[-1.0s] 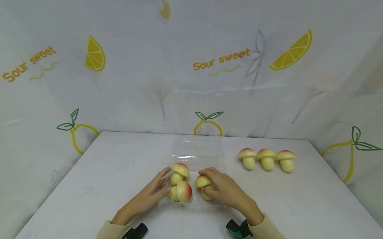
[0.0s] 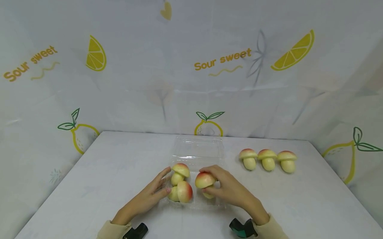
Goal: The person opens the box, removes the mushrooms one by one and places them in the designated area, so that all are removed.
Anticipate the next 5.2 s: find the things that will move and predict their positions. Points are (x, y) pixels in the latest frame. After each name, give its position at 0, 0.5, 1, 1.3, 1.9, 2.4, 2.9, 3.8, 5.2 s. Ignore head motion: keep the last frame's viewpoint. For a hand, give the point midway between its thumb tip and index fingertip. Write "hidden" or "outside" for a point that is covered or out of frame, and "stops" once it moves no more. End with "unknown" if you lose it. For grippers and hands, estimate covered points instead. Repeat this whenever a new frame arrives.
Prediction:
yellow toy mushroom with red cap: (206, 184) (209, 180) (216, 174) (224, 173) (235, 172) (243, 175) (249, 178) (257, 182) (253, 177)
right hand: (205, 182) (209, 179) (216, 172) (223, 170) (235, 169) (242, 171) (249, 174) (256, 178) (255, 172)

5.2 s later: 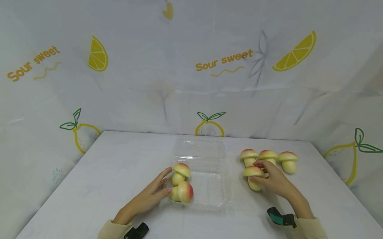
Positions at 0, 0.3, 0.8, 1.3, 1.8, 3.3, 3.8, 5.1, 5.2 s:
yellow toy mushroom with red cap: (183, 192) (183, 192) (183, 192) (183, 192) (183, 192) (183, 192) (182, 193) (191, 194) (191, 194)
right hand: (256, 172) (258, 171) (252, 169) (242, 172) (229, 178) (192, 190) (186, 191) (192, 191) (192, 192)

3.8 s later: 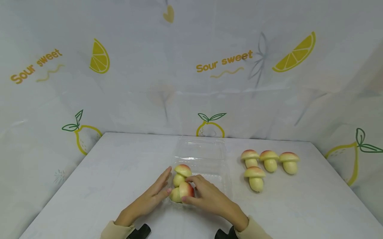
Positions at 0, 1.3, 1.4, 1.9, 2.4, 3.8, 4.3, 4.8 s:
yellow toy mushroom with red cap: (183, 193) (192, 194) (192, 194) (199, 191) (212, 186) (235, 176) (246, 172) (260, 168)
right hand: (187, 191) (193, 192) (192, 192) (199, 189) (211, 183) (235, 174) (247, 167) (261, 162)

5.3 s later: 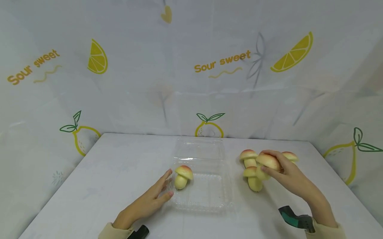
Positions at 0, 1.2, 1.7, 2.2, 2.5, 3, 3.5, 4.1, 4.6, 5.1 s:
yellow toy mushroom with red cap: (267, 166) (279, 168) (278, 172) (277, 175) (275, 177) stops
right hand: (268, 160) (280, 162) (280, 167) (280, 170) (278, 171) (279, 173) (279, 173) (278, 172) (278, 171) (274, 169)

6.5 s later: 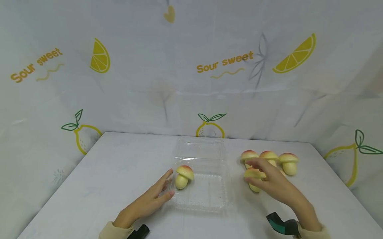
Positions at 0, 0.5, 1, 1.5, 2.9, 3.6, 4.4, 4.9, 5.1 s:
yellow toy mushroom with red cap: (183, 177) (183, 177) (183, 177) (183, 177) (183, 177) (183, 177) (180, 187) (182, 190) (183, 190)
right hand: (250, 171) (238, 176) (227, 182) (220, 184) (198, 179) (192, 180) (185, 186) (186, 188) (190, 188)

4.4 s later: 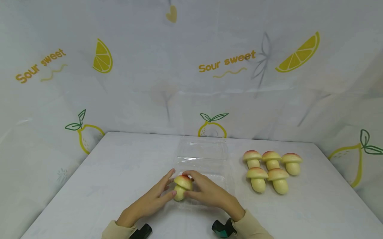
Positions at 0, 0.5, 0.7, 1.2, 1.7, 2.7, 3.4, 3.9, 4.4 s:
yellow toy mushroom with red cap: (182, 187) (184, 190) (185, 190) (195, 193) (198, 192) (205, 187) (220, 178) (227, 179) (240, 175)
right hand: (187, 185) (188, 188) (192, 188) (198, 189) (197, 192) (203, 186) (218, 177) (226, 178) (239, 174)

